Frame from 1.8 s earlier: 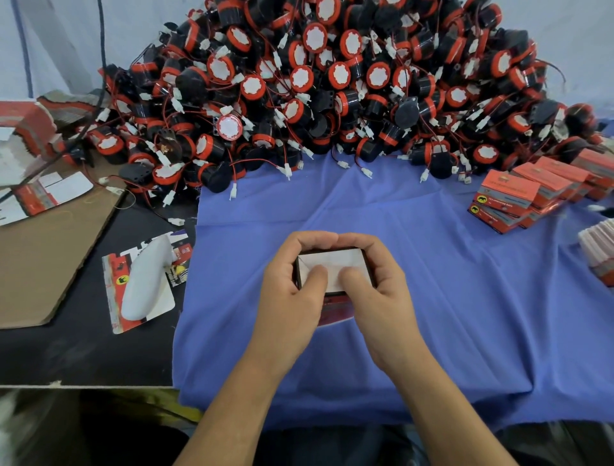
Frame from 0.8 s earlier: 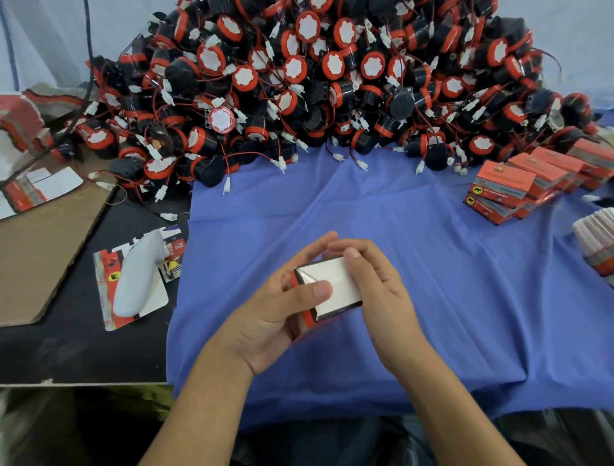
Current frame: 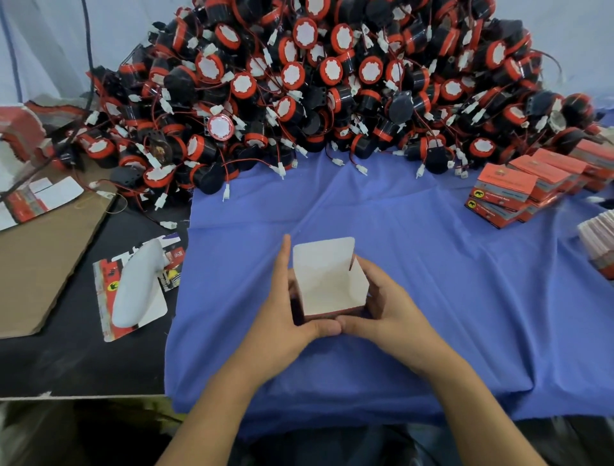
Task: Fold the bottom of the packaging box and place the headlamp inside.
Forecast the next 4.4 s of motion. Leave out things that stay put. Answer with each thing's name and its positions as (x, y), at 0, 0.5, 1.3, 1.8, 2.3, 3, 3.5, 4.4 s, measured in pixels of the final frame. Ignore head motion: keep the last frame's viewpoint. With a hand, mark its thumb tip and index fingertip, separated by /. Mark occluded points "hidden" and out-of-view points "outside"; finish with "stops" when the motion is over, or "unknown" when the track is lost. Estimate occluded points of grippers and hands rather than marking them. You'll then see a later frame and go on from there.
red packaging box: (330, 284) (330, 288) (330, 288) (330, 288) (330, 288) (330, 288) (330, 288) (317, 276)
red and black headlamp: hidden hidden (260, 124) (271, 124) (295, 115) (323, 237) (316, 283) (309, 286)
left hand: (341, 327)/(287, 236) (300, 191)/(294, 175) (258, 142)/(253, 134) (274, 139)/(258, 118) (299, 108)/(285, 112) (353, 236)/(310, 221) (346, 291)/(301, 279) (308, 283)/(301, 292)
right hand: (330, 319)/(336, 256) (343, 191)/(334, 193) (271, 148)/(261, 129) (281, 151)/(282, 111) (325, 161)/(337, 98) (395, 218)/(391, 216) (344, 246)/(334, 245) (327, 273)/(317, 274)

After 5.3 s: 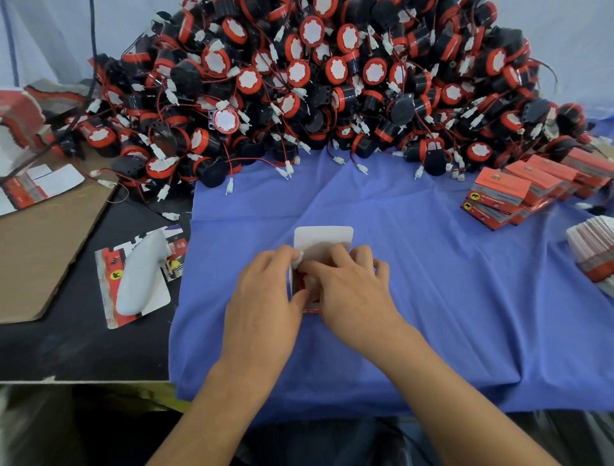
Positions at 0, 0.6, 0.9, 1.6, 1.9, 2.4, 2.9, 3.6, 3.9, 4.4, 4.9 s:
red packaging box: (319, 269) (320, 271) (322, 271) (324, 276) (320, 277) (319, 282) (319, 287) (319, 288) (319, 291) (321, 287) (316, 287)
red and black headlamp: (307, 283) (312, 283) (321, 283) (325, 282) (325, 282) hidden hidden hidden hidden hidden hidden
left hand: (307, 289)/(298, 257) (308, 283)/(295, 283) (308, 285)/(302, 289) (298, 286)/(305, 257) (304, 278)/(313, 276) (305, 282)/(297, 243) (306, 293)/(305, 263) (317, 297)/(318, 267) (305, 301)/(316, 260) (313, 310)/(313, 279) (299, 288)/(310, 272)
right hand: (309, 287)/(299, 263) (314, 280)/(302, 273) (317, 283)/(317, 278) (314, 287)/(348, 252) (331, 278)/(341, 264) (344, 280)/(344, 250) (347, 281)/(340, 264) (347, 281)/(340, 263) (349, 281)/(343, 269) (342, 302)/(338, 272) (334, 288)/(325, 268)

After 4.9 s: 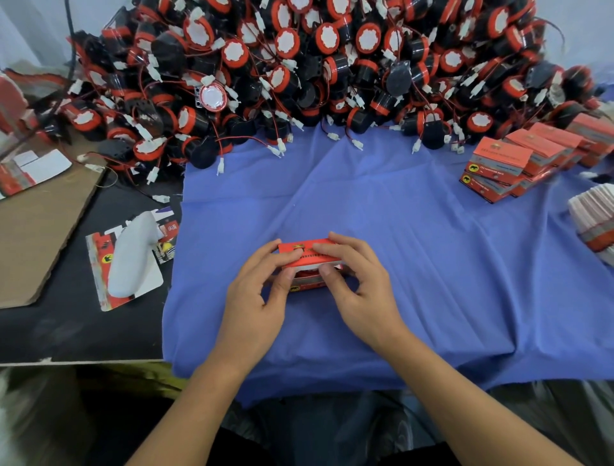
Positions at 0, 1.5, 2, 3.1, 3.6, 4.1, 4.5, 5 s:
red packaging box: (309, 264) (311, 258) (311, 257) (297, 253) (302, 251) (398, 199) (524, 140) (520, 136)
left hand: (290, 265)/(301, 248) (287, 270)/(295, 252) (288, 273)/(297, 256) (286, 285)/(295, 258) (285, 278)/(289, 247) (378, 232)/(389, 191) (492, 171)/(505, 134) (531, 164)/(555, 126)
right hand: (326, 265)/(316, 245) (332, 262)/(323, 240) (334, 263)/(323, 242) (327, 294)/(316, 245) (329, 284)/(326, 230) (405, 244)/(415, 199) (516, 172)/(558, 137) (552, 161)/(551, 150)

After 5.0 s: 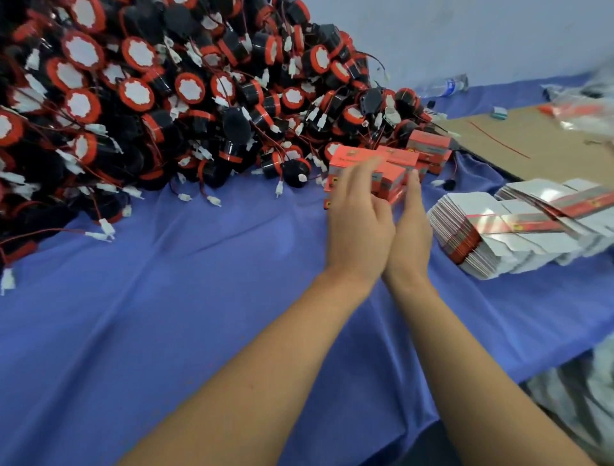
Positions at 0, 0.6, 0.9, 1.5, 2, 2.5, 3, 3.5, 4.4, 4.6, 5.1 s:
red packaging box: (504, 226) (516, 226) (507, 222) (329, 311) (71, 373) (82, 377) (88, 379) (60, 389) (64, 438) (31, 449) (29, 455)
left hand: (366, 202)/(375, 161) (482, 243)/(487, 250) (457, 236)/(467, 238) (266, 321)/(279, 302) (59, 384)/(58, 353) (106, 390)/(88, 354) (81, 409)/(80, 355) (87, 402)/(60, 337) (81, 419)/(94, 391) (69, 415)/(49, 376) (62, 427)/(39, 416)
right hand: (388, 193)/(385, 180) (497, 249)/(487, 237) (475, 254)/(470, 234) (359, 319)/(379, 267) (159, 369)/(142, 315) (129, 417)/(141, 319) (136, 405)/(156, 309) (134, 387)/(155, 314) (156, 386)/(150, 337) (144, 383)/(144, 343) (148, 395)/(137, 376)

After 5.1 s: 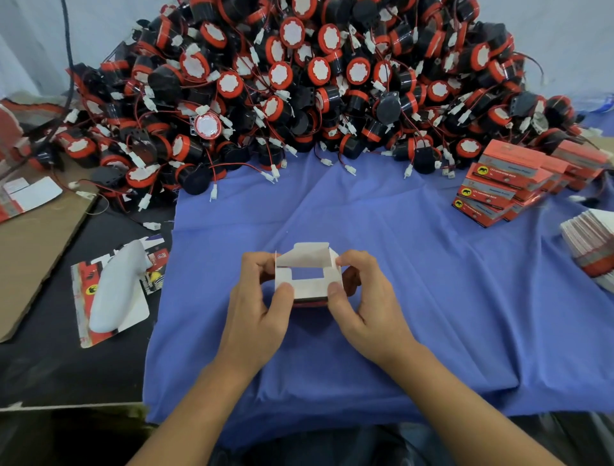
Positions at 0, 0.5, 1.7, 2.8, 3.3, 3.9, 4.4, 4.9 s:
red packaging box: (308, 276) (320, 267) (328, 280) (315, 270) (319, 273) (321, 255) (324, 256) (316, 258)
left hand: (284, 282)/(284, 267) (300, 271)/(304, 252) (315, 285)/(311, 274) (302, 273)/(293, 248) (302, 273)/(295, 252) (306, 282)/(297, 261) (308, 295)/(309, 265) (302, 292)/(281, 253)
right hand: (334, 282)/(335, 265) (339, 270)/(336, 260) (349, 277)/(345, 269) (323, 275)/(337, 249) (328, 273)/(340, 252) (340, 279)/(331, 245) (319, 279)/(315, 282) (329, 269)/(316, 273)

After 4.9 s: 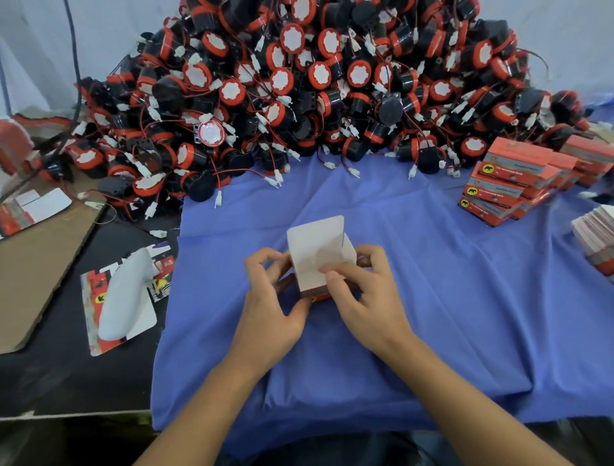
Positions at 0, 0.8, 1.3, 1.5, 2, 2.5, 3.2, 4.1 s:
red and black headlamp: hidden hidden hidden hidden (279, 153) (273, 154) (280, 158) (380, 173)
left hand: (308, 296)/(285, 258) (279, 210)/(289, 194) (297, 177)/(276, 154) (290, 160)/(266, 143) (282, 165)/(263, 143) (284, 166)/(255, 144) (290, 169)/(265, 145) (301, 157)/(243, 108)
right hand: (334, 273)/(321, 277) (349, 214)/(347, 196) (308, 167)/(319, 155) (294, 161)/(301, 150) (283, 163)/(283, 150) (284, 169)/(275, 160) (287, 169)/(293, 156) (394, 144)/(363, 180)

